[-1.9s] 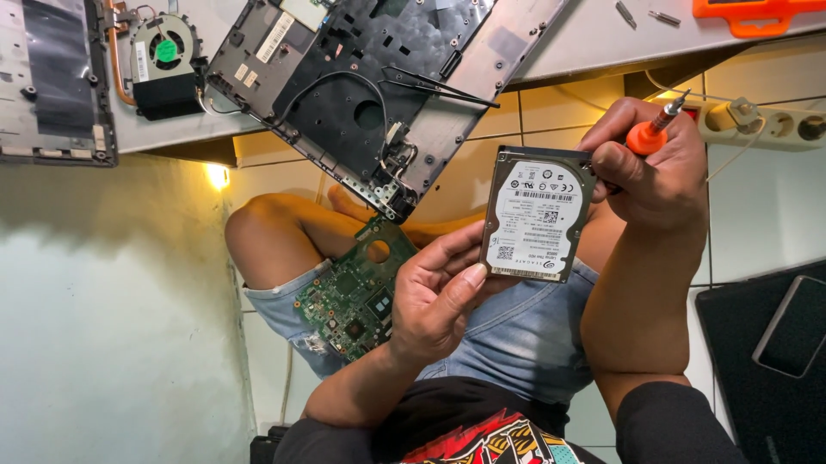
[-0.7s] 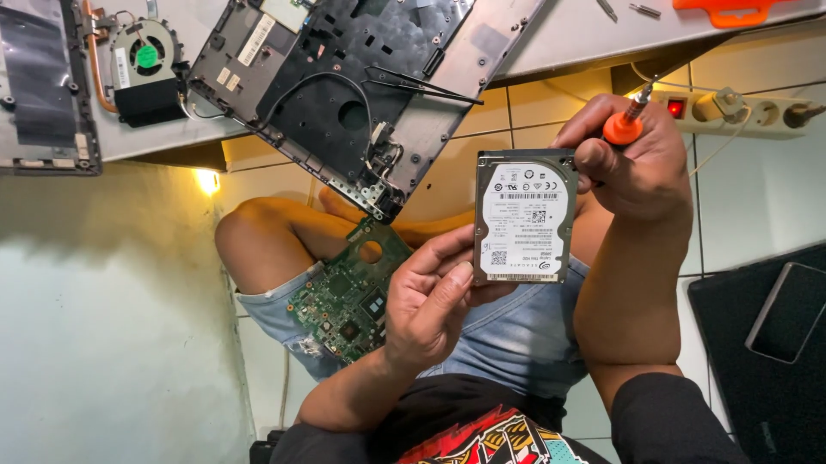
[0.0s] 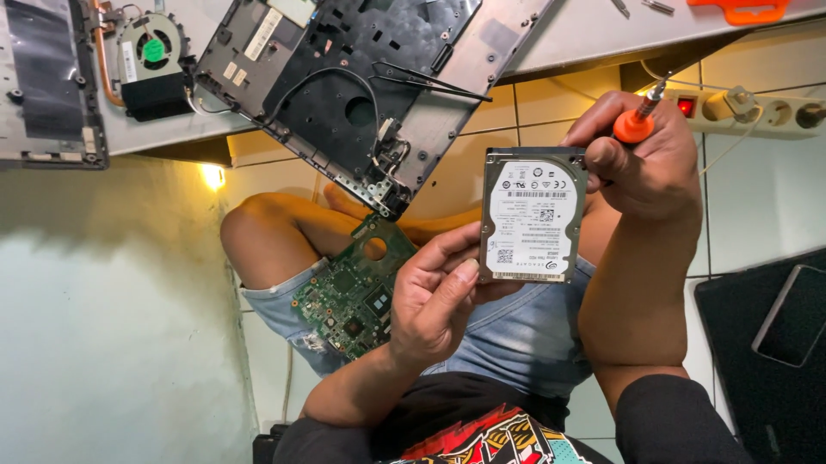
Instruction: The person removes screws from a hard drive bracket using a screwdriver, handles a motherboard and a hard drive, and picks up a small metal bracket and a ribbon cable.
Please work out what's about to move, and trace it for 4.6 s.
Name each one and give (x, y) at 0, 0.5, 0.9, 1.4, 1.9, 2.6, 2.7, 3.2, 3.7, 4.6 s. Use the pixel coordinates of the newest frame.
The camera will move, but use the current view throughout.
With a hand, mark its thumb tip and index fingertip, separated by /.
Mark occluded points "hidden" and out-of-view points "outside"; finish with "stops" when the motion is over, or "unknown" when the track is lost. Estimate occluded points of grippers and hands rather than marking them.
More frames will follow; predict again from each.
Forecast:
2.5-inch laptop hard drive: (532, 215) (529, 216) (525, 219) (507, 211) (512, 216) (506, 216) (506, 217) (508, 217) (529, 219) (529, 224)
orange and black screwdriver: (634, 125) (629, 126) (626, 128) (629, 143) (630, 149) (623, 145) (625, 146) (626, 145) (641, 151) (635, 158)
left hand: (472, 270)/(487, 225) (487, 283)/(485, 225) (486, 288)/(484, 227) (466, 272)/(468, 214) (458, 266)/(470, 216) (465, 281)/(466, 225) (465, 284)/(465, 226) (469, 285)/(464, 228) (465, 260)/(488, 219) (455, 241)/(469, 272)
right hand: (595, 149)/(573, 141) (587, 149)/(569, 142) (584, 155)/(566, 147) (586, 177)/(573, 159) (593, 188)/(580, 163) (583, 173)/(572, 158) (581, 172)/(573, 157) (582, 174)/(573, 156) (593, 179)/(592, 158) (577, 171)/(587, 167)

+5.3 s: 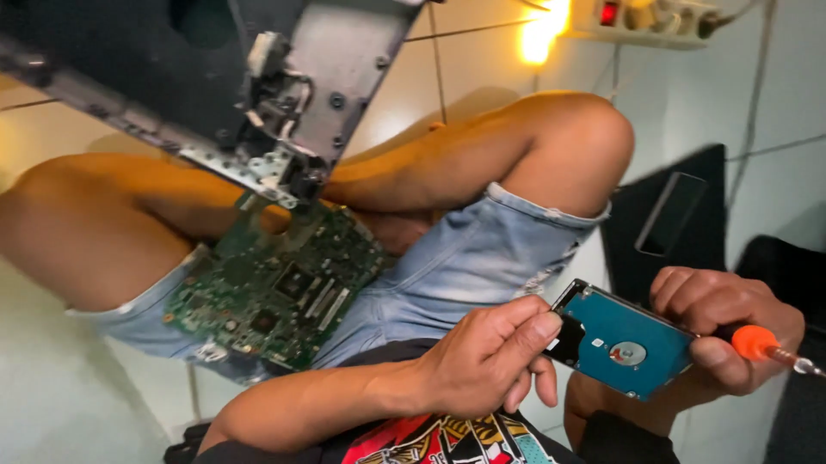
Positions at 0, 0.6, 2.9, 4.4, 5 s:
2.5-inch laptop hard drive: (617, 342) (623, 335) (561, 265) (569, 257) (415, 264)
orange and black screwdriver: (754, 343) (757, 325) hidden (701, 238) (558, 192)
right hand: (693, 343)/(691, 345) (701, 328)/(692, 322) (643, 278)/(633, 285) (647, 251)/(641, 241) (532, 220)/(513, 195)

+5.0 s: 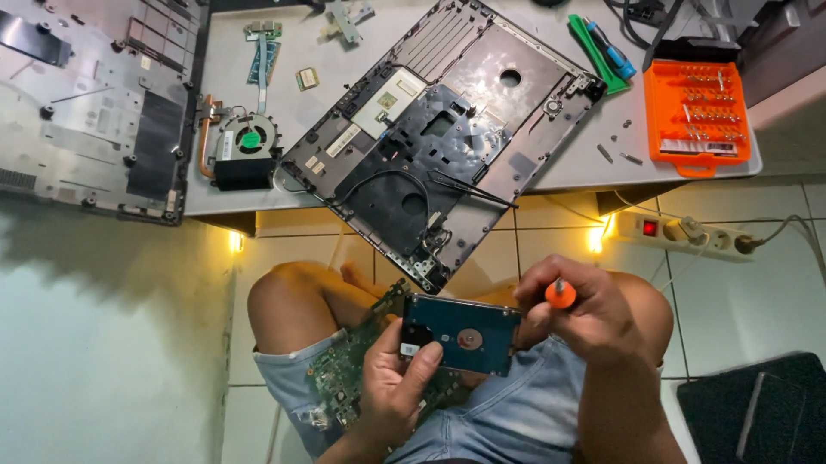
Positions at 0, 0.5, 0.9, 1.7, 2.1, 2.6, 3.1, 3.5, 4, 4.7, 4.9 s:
2.5-inch laptop hard drive: (460, 335) (451, 323) (436, 315) (522, 210) (519, 192) (527, 193) (530, 191) (528, 195) (532, 203) (541, 212) (546, 214)
orange and black screwdriver: (560, 294) (574, 134) (568, 140) (712, 146) (684, 149) (713, 170) (687, 183) (675, 184) (672, 183) (648, 189) (645, 189)
left hand: (436, 344)/(443, 324) (427, 329)/(435, 327) (412, 323)/(422, 319) (517, 201)/(522, 205) (501, 164)/(518, 172) (503, 171)/(521, 170) (516, 193)/(521, 180) (514, 197)/(521, 181) (519, 209)/(530, 189) (530, 221)/(543, 200) (536, 227)/(548, 201)
right hand: (540, 307)/(532, 297) (558, 156)/(561, 147) (568, 155)/(575, 143) (646, 160)/(643, 149) (637, 169)/(628, 160) (655, 182)/(658, 170) (633, 197)/(636, 186) (614, 204)/(622, 191) (620, 197)/(619, 188) (599, 194)/(602, 186) (597, 193)/(600, 186)

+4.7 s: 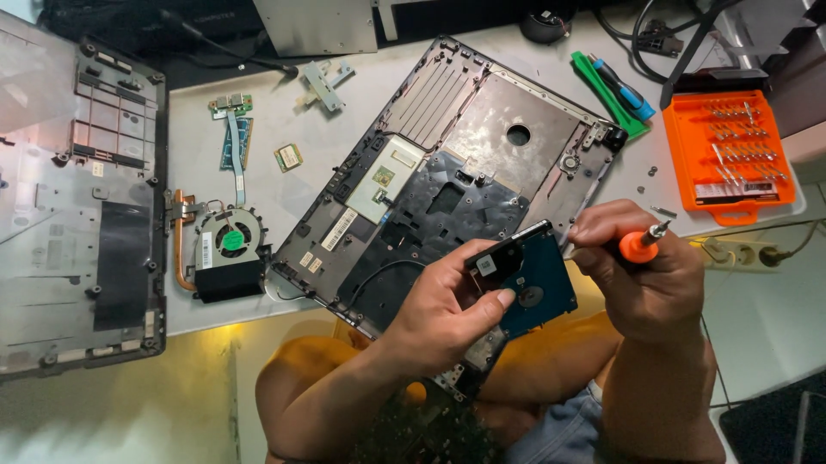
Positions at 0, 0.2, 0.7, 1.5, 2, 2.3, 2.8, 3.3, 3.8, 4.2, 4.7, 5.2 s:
2.5-inch laptop hard drive: (523, 280) (528, 282) (525, 262) (506, 247) (521, 224) (515, 226) (490, 218) (493, 230) (496, 232) (498, 230) stops
orange and black screwdriver: (638, 247) (634, 248) (668, 242) (630, 244) (647, 227) (640, 230) (632, 250) (631, 272) (632, 283) (636, 280) (638, 284) (641, 288)
left hand: (512, 294)/(523, 262) (518, 300)/(529, 263) (526, 300)/(535, 283) (521, 288)/(423, 189) (497, 289)/(524, 233) (508, 286)/(519, 236) (490, 264)/(495, 232) (497, 283)/(496, 254) (499, 284)/(500, 248) (499, 281)/(502, 243) (500, 272)/(508, 241) (496, 270)/(503, 239)
right hand: (584, 254)/(586, 244) (582, 252)/(584, 244) (617, 262)/(612, 247) (568, 257)/(570, 245) (588, 238)/(589, 223) (584, 239)/(584, 226) (574, 261)/(573, 252) (560, 267)/(569, 261) (560, 270)/(568, 264) (562, 276)/(572, 264) (571, 275)/(577, 265) (580, 280)/(587, 266)

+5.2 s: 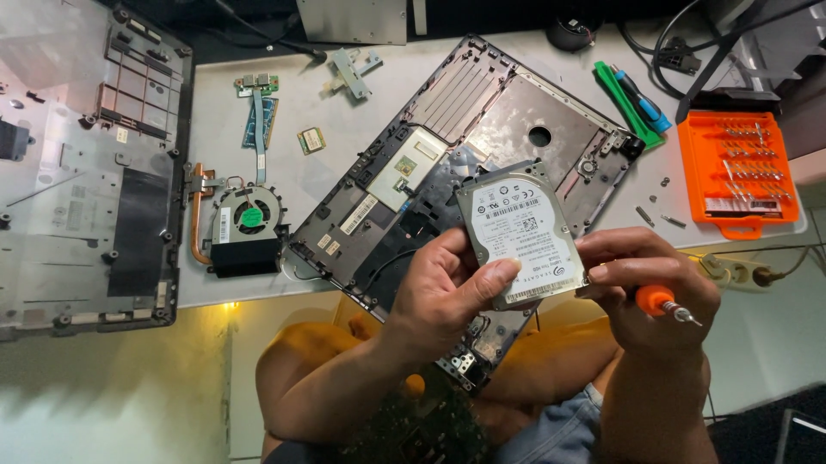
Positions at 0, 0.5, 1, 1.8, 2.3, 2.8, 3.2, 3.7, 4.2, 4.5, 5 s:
2.5-inch laptop hard drive: (520, 235) (516, 232) (510, 231) (503, 220) (522, 228) (542, 263) (546, 277) (549, 281) (549, 284) (551, 286) (555, 269)
orange and black screwdriver: (653, 300) (642, 304) (632, 301) (659, 256) (770, 252) (719, 201) (625, 223) (620, 237) (614, 253) (597, 285) (586, 237)
left hand: (513, 273)/(518, 244) (512, 270)/(517, 241) (521, 278)/(508, 238) (501, 246)/(503, 221) (504, 248)/(514, 228) (503, 273)/(545, 208) (516, 281)/(565, 221) (519, 285)/(568, 218) (519, 290)/(565, 219) (524, 288)/(570, 218) (517, 267)/(550, 200)
right hand: (592, 289)/(600, 276) (579, 285)/(588, 275) (571, 287)/(583, 264) (634, 271)/(722, 219) (820, 271)/(806, 237) (752, 222)/(760, 128) (643, 247)/(731, 68) (620, 260)/(687, 104) (617, 293)/(673, 134) (600, 324)/(631, 194) (553, 265)/(601, 143)

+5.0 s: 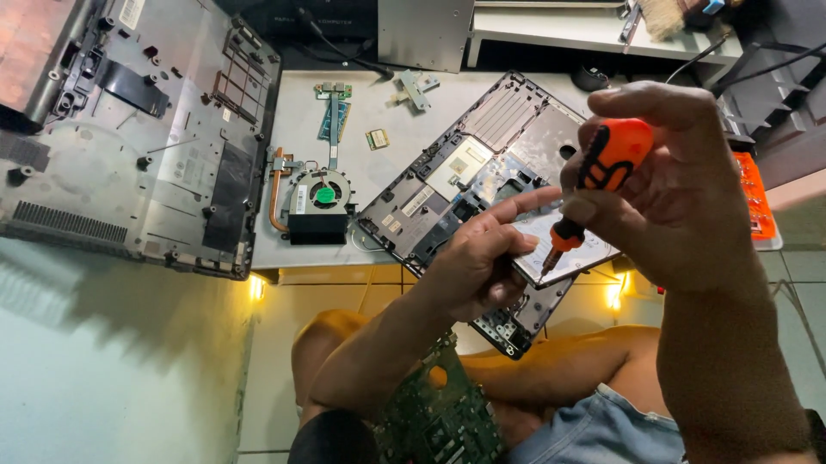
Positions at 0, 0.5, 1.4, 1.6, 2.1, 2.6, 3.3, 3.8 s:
2.5-inch laptop hard drive: (559, 246) (565, 244) (578, 255) (577, 259) (578, 263) (534, 214) (516, 226) (523, 244)
orange and black screwdriver: (595, 183) (576, 169) (555, 159) (555, 159) (545, 162) (716, 133) (606, 286) (589, 284)
left hand: (530, 239)/(555, 193) (526, 234)/(544, 217) (532, 230)/(561, 236) (533, 244)/(564, 241) (530, 250)/(566, 244) (521, 231)/(502, 160) (530, 271)/(498, 214) (518, 283)/(525, 273)
right hand: (569, 207)/(607, 114) (573, 191)/(568, 98) (555, 195)/(552, 80) (559, 194)/(554, 83) (566, 177)/(534, 97) (714, 158)/(758, 56) (559, 273)/(556, 263) (557, 268)/(560, 256)

